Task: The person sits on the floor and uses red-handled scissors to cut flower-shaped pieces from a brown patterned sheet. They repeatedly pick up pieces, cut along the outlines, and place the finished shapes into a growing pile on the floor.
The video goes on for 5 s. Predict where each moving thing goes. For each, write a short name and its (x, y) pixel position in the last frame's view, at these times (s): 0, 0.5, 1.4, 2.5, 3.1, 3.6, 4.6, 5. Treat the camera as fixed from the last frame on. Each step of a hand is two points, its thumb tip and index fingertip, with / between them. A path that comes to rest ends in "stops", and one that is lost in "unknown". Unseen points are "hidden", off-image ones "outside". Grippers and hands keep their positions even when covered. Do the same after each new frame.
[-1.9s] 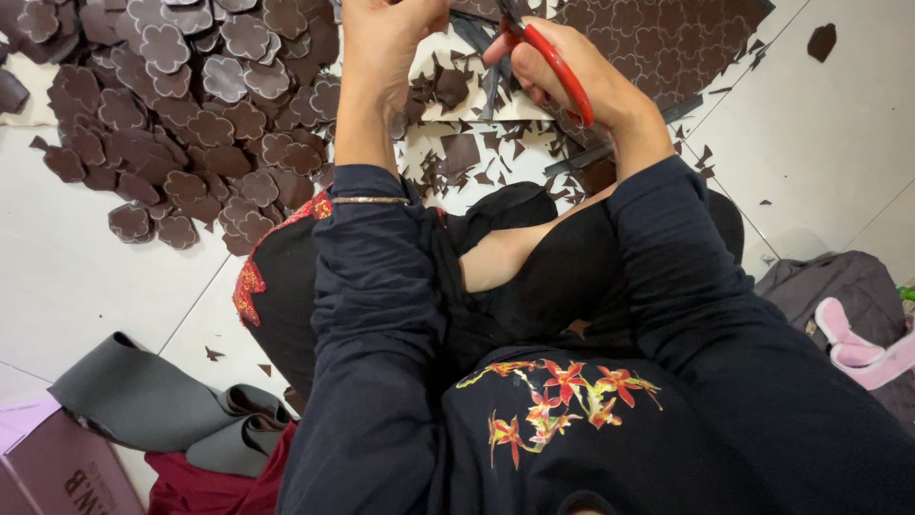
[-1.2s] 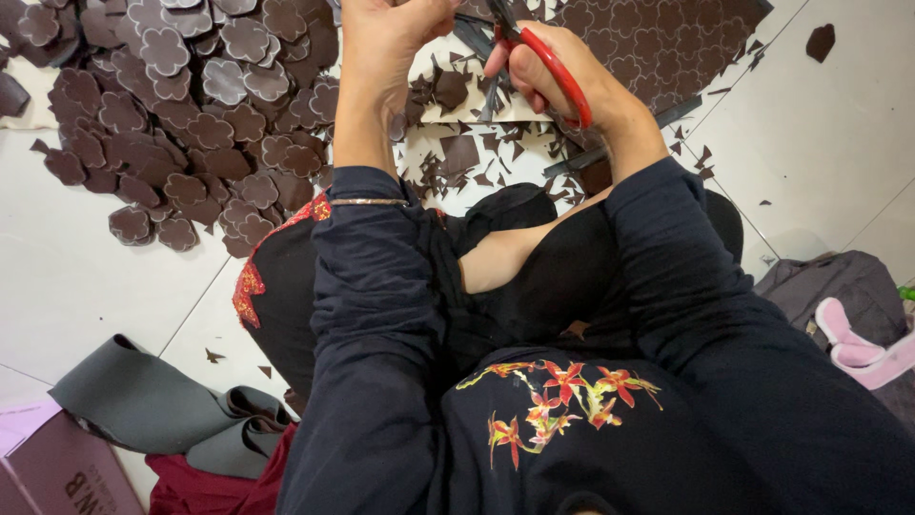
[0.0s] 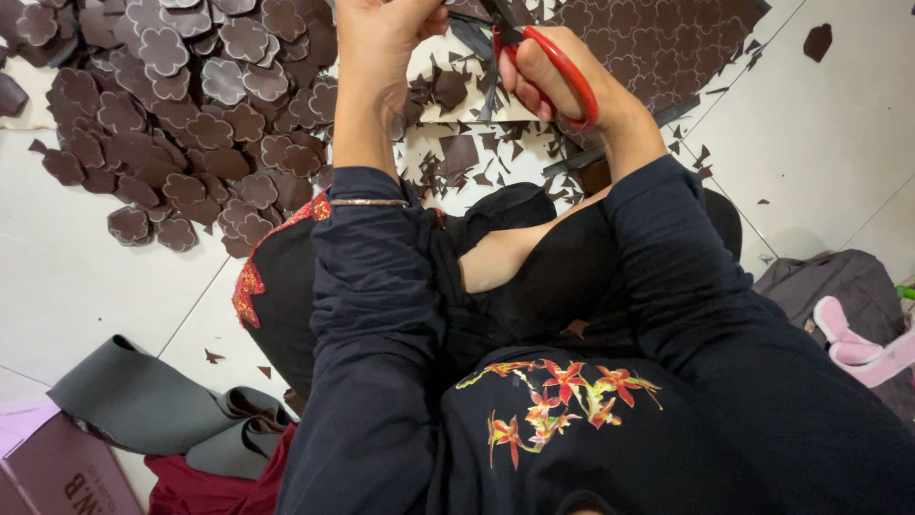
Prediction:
small brown flower piece: (466, 17) (468, 11) (470, 17) (473, 15) (457, 12) (458, 11) (448, 7) (447, 6)
left hand: outside outside (452, 1)/(442, 8) outside outside outside outside outside/(420, 1)
right hand: (531, 56)/(515, 91) (535, 52)/(507, 71) (520, 59)/(497, 77) (515, 39)/(498, 61) (519, 53)/(497, 75) (525, 46)/(508, 87) (543, 50)/(507, 87) (524, 50)/(515, 95)

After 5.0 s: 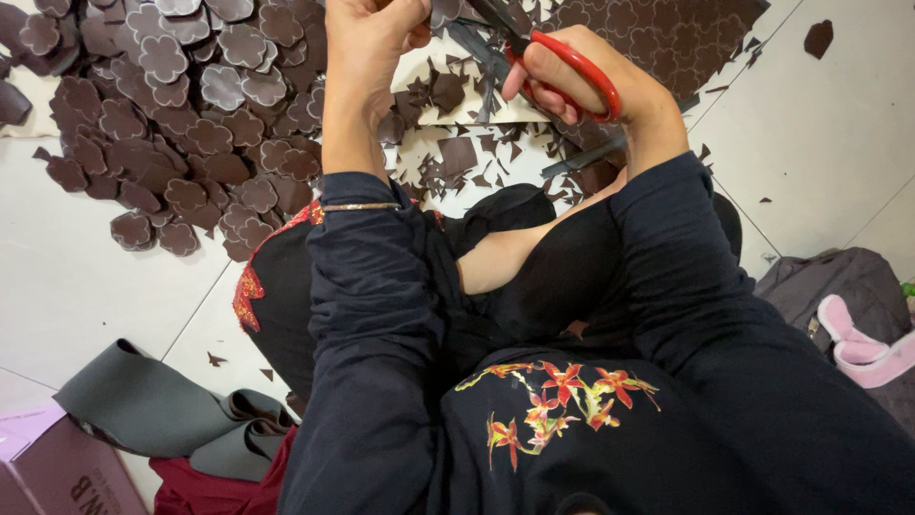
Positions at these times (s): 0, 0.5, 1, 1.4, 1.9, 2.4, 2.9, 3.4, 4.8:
red-handled scissors: (549, 51) (577, 31) (623, 14) (618, 5) outside outside (562, 4) (519, 34) (488, 74)
small brown flower piece: (448, 93) (448, 93) (448, 93) (433, 57) (410, 14) (394, 83) (414, 71) (454, 48) (399, 16)
right hand: (523, 51)/(515, 96) outside/(542, 28) outside outside outside outside outside (474, 49)/(487, 30) (463, 81)/(460, 86)

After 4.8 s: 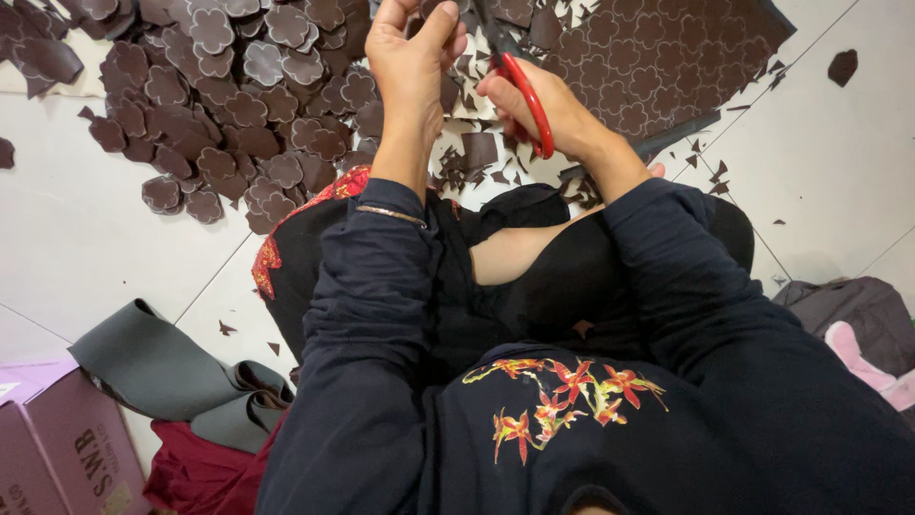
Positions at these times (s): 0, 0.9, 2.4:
left hand: (449, 5)/outside outside (465, 4)/(463, 7)
right hand: (489, 83)/(485, 90) (520, 79)/(500, 106) (518, 84)/(487, 86)

